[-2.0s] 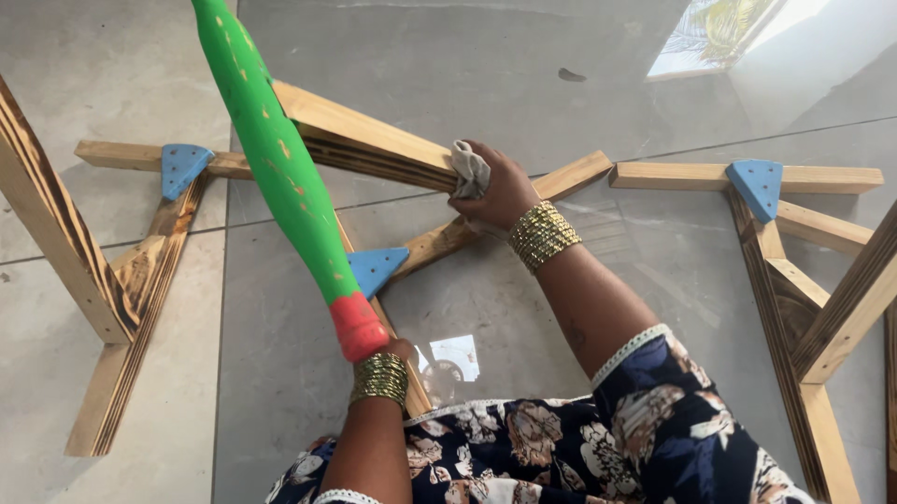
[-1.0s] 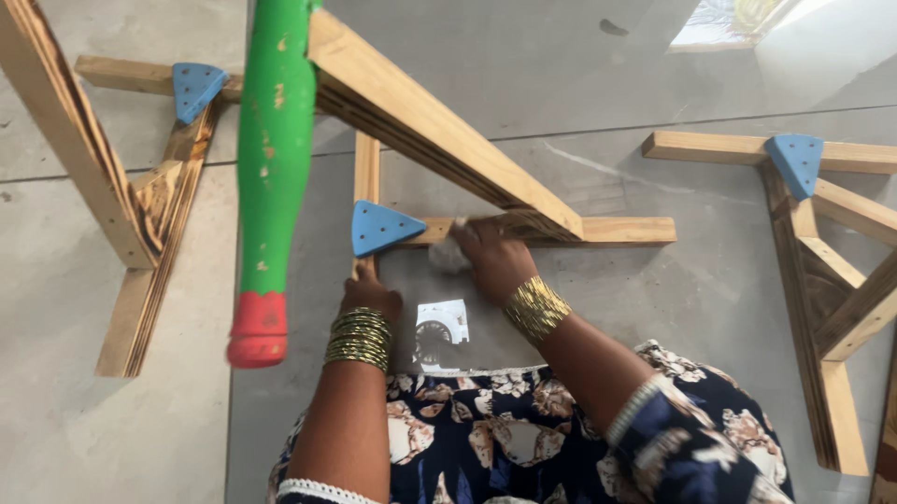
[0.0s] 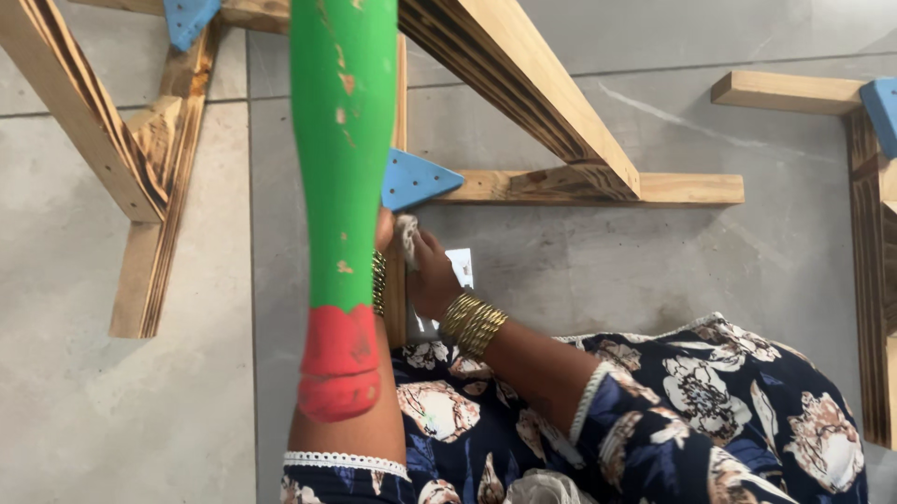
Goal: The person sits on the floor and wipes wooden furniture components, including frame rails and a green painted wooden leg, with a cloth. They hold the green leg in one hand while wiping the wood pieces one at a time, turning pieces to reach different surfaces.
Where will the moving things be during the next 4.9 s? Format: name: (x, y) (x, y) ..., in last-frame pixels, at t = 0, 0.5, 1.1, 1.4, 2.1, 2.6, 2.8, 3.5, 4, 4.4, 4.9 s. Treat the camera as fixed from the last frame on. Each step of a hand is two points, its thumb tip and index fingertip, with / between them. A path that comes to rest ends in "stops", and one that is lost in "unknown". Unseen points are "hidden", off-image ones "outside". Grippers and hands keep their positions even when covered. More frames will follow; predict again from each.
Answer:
wooden frame with green and red handle: (498, 63) (461, 83) (471, 85) (464, 80) (484, 77) (498, 79) (508, 94) (484, 73) (482, 62) (481, 53) (463, 59)
grey wiping cloth: (408, 239) (404, 228) (429, 236) (447, 176) (446, 212) (425, 149) (429, 154) (444, 171) (508, 200) (579, 208) (554, 205)
left hand: (381, 196)/(371, 186) (380, 219)/(381, 222) (393, 220)/(373, 211) (417, 212)/(377, 186) (440, 196)/(391, 179) (435, 168)/(390, 156) (438, 181)/(415, 170) (429, 168)/(386, 177) (432, 171)/(387, 176) stops
right hand: (421, 264)/(414, 224) (411, 242)/(409, 226) (454, 244)/(442, 215) (437, 215)/(450, 173) (399, 243)/(392, 213) (426, 150)/(425, 145) (375, 120)/(370, 113) (458, 200)/(451, 164) (550, 228)/(534, 199) (613, 232)/(607, 203) (558, 238)/(552, 213)

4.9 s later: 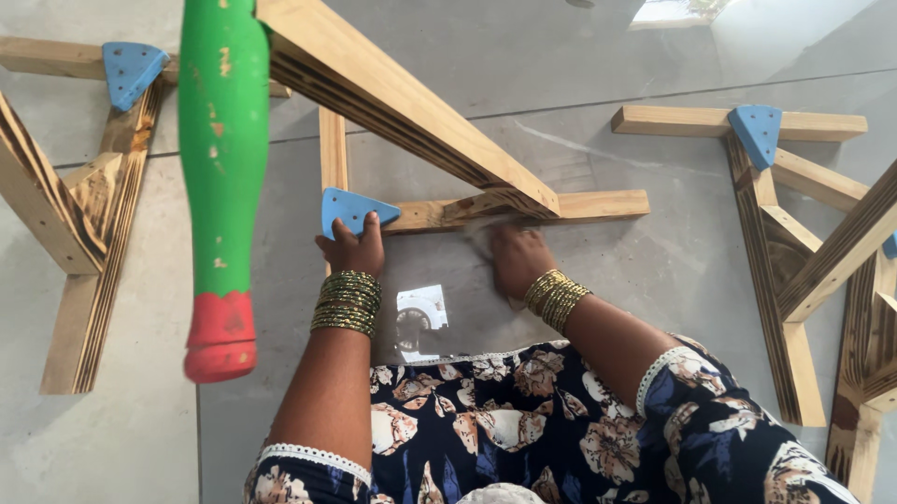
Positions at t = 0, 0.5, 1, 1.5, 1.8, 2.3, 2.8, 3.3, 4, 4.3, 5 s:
wooden frame with green and red handle: (392, 106) (380, 113) (370, 113) (368, 108) (359, 114) (359, 118) (355, 126) (351, 123) (350, 126) (343, 125) (356, 131)
grey wiping cloth: (491, 231) (533, 242) (494, 183) (567, 191) (537, 183) (484, 179) (554, 194) (553, 191) (607, 187) (546, 200) (579, 194)
left hand: (376, 209)/(329, 213) (371, 212)/(324, 216) (447, 207)/(420, 160) (445, 217)/(422, 172) (430, 203)/(416, 163) (420, 197)/(420, 174) (426, 207)/(423, 180) (426, 205)/(426, 183) (430, 208)/(430, 186) (436, 204)/(435, 184) (443, 205)/(442, 186)
right hand: (497, 261)/(490, 239) (547, 276)/(559, 233) (496, 226)/(510, 175) (585, 206)/(587, 178) (526, 197)/(517, 174) (502, 214)/(485, 167) (582, 216)/(577, 190) (556, 221)/(561, 191) (605, 219)/(622, 184) (566, 214)/(550, 189) (597, 208)/(595, 191)

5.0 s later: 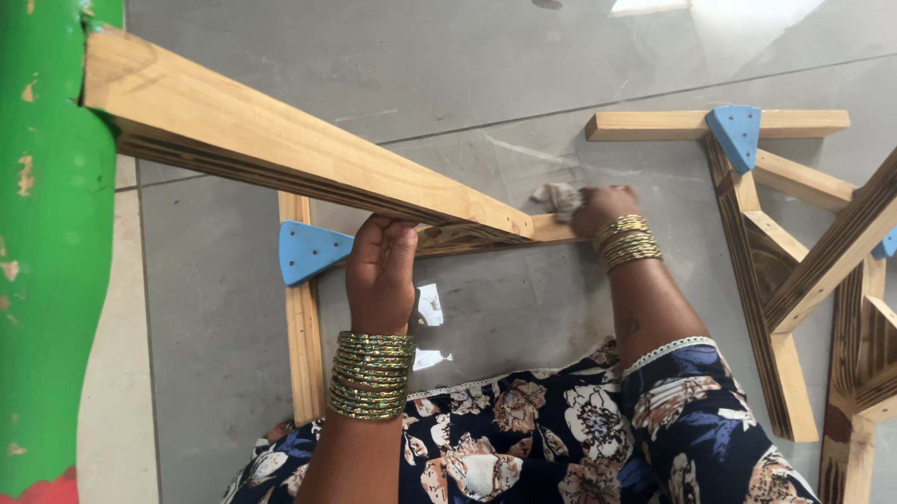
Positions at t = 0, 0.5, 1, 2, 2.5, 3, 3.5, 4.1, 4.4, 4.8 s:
wooden frame with green and red handle: (308, 160) (328, 145) (369, 137) (363, 126) (354, 133) (343, 125) (362, 121) (328, 123) (320, 127) (255, 156)
grey wiping cloth: (559, 200) (458, 166) (275, 134) (515, 214) (259, 37) (454, 175) (493, 218) (376, 171) (269, 100) (408, 171)
left hand: (408, 232)/(407, 210) (384, 208)/(415, 200) (373, 199)/(405, 172) (416, 215)/(413, 184) (293, 210)/(330, 157) (324, 206)/(367, 168) (445, 220)/(444, 210) (304, 232)/(326, 181) (180, 267)/(222, 172) (47, 373)/(110, 168)
right hand: (578, 214)/(576, 196) (466, 161)/(443, 151) (272, 152)/(228, 69) (507, 214)/(517, 182) (254, 179)/(213, 97) (445, 209)/(461, 168) (512, 220)/(508, 189) (387, 194)/(376, 125) (304, 177)/(274, 116) (400, 204)/(393, 150)

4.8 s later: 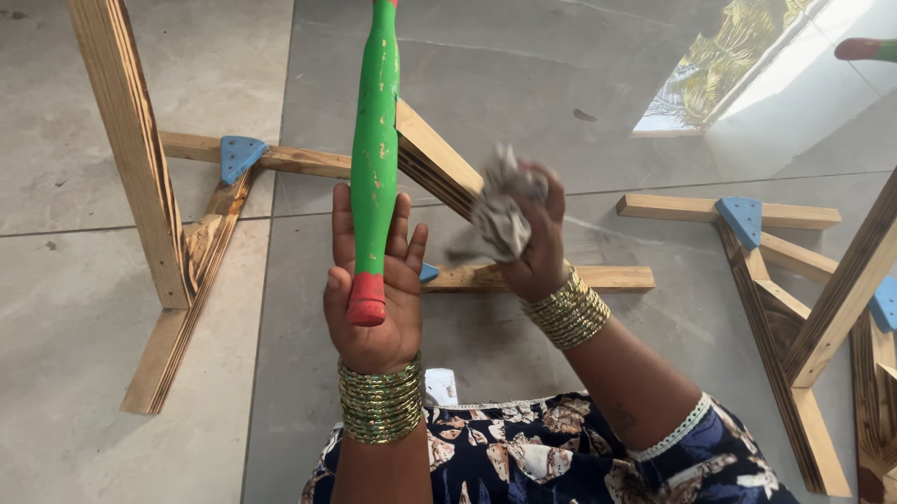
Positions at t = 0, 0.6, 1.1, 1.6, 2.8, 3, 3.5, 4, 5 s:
grey wiping cloth: (500, 210) (345, 124) (320, 203) (374, 26) (501, 200) (531, 233) (412, 101) (522, 243) (536, 265)
left hand: (329, 274)/(345, 183) (333, 274)/(349, 195) (338, 291)/(375, 254) (351, 281)/(370, 201) (346, 277)/(362, 193) (348, 273)/(362, 189) (342, 280)/(352, 193) (333, 280)/(344, 187) (472, 263)/(444, 213)
right hand: (491, 233)/(493, 195) (351, 128)/(362, 118) (333, 243)/(340, 219) (367, 13)/(375, 28) (483, 245)/(483, 235) (513, 265)/(515, 252) (421, 188)/(415, 173) (522, 271)/(523, 265) (542, 284)/(542, 248)

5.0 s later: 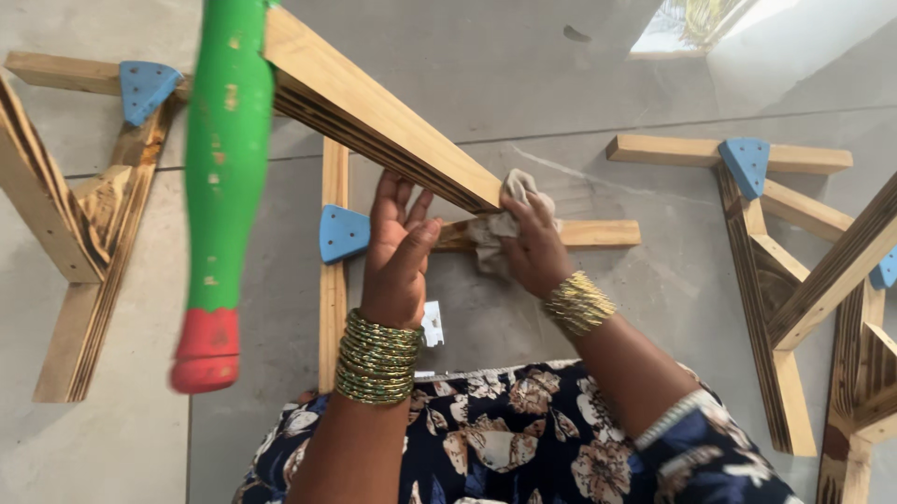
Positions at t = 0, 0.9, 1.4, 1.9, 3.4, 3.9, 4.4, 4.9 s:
wooden frame with green and red handle: (392, 134) (384, 139) (372, 135) (380, 139) (391, 139) (399, 134) stops
grey wiping cloth: (512, 217) (601, 231) (540, 213) (593, 241) (592, 250) (486, 262) (354, 278) (394, 253)
left hand: (429, 226)/(396, 162) (423, 233)/(391, 169) (422, 233)/(386, 170) (423, 236)/(391, 168) (444, 230)/(403, 164) (438, 227)/(408, 168) stops
right hand: (517, 239)/(519, 198) (617, 230)/(616, 202) (543, 233)/(542, 208) (618, 240)/(608, 220) (578, 255)/(594, 251) (371, 286)/(376, 253) (356, 295)/(356, 259) (415, 287)/(422, 253)

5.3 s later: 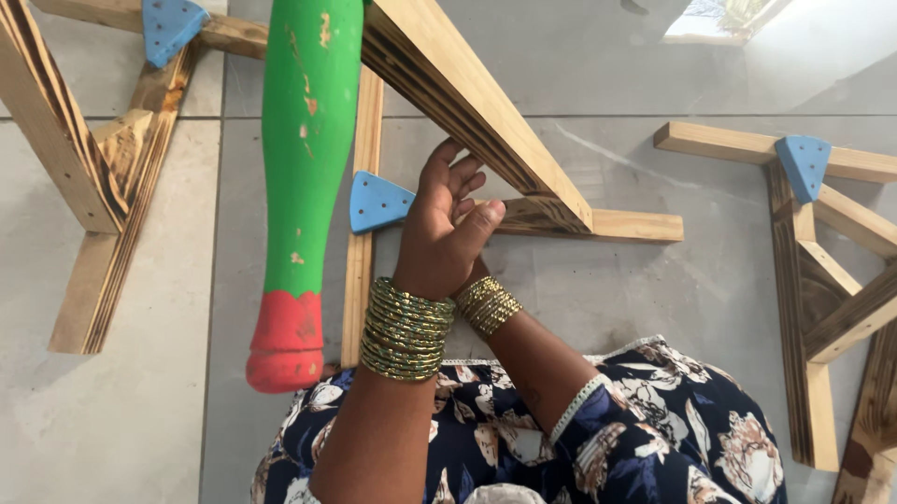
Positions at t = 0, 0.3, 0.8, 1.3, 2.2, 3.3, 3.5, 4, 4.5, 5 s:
wooden frame with green and red handle: (460, 104) (460, 106) (463, 104) (462, 104) (492, 103) (492, 101) (490, 106) (468, 85) (460, 78) (460, 83)
grey wiping cloth: (460, 209) (490, 194) (485, 200) (480, 205) (382, 299) (350, 221) (380, 220) (497, 217) (486, 137) (554, 181)
left hand: (494, 206)/(462, 138) (489, 205)/(462, 135) (497, 209)/(462, 133) (496, 207)/(460, 135) (524, 194)/(483, 133) (528, 198)/(504, 157) (526, 195)/(502, 154) (441, 162)/(437, 134) (426, 150)/(448, 113) (420, 155)/(443, 131)
right hand: (468, 206)/(445, 192) (463, 240)/(475, 206) (445, 216)/(447, 192) (456, 212)/(434, 202) (400, 348)/(380, 313) (388, 271)/(376, 250) (394, 248)/(385, 230) (493, 226)/(498, 201) (476, 151)/(509, 95) (559, 191)/(566, 142)

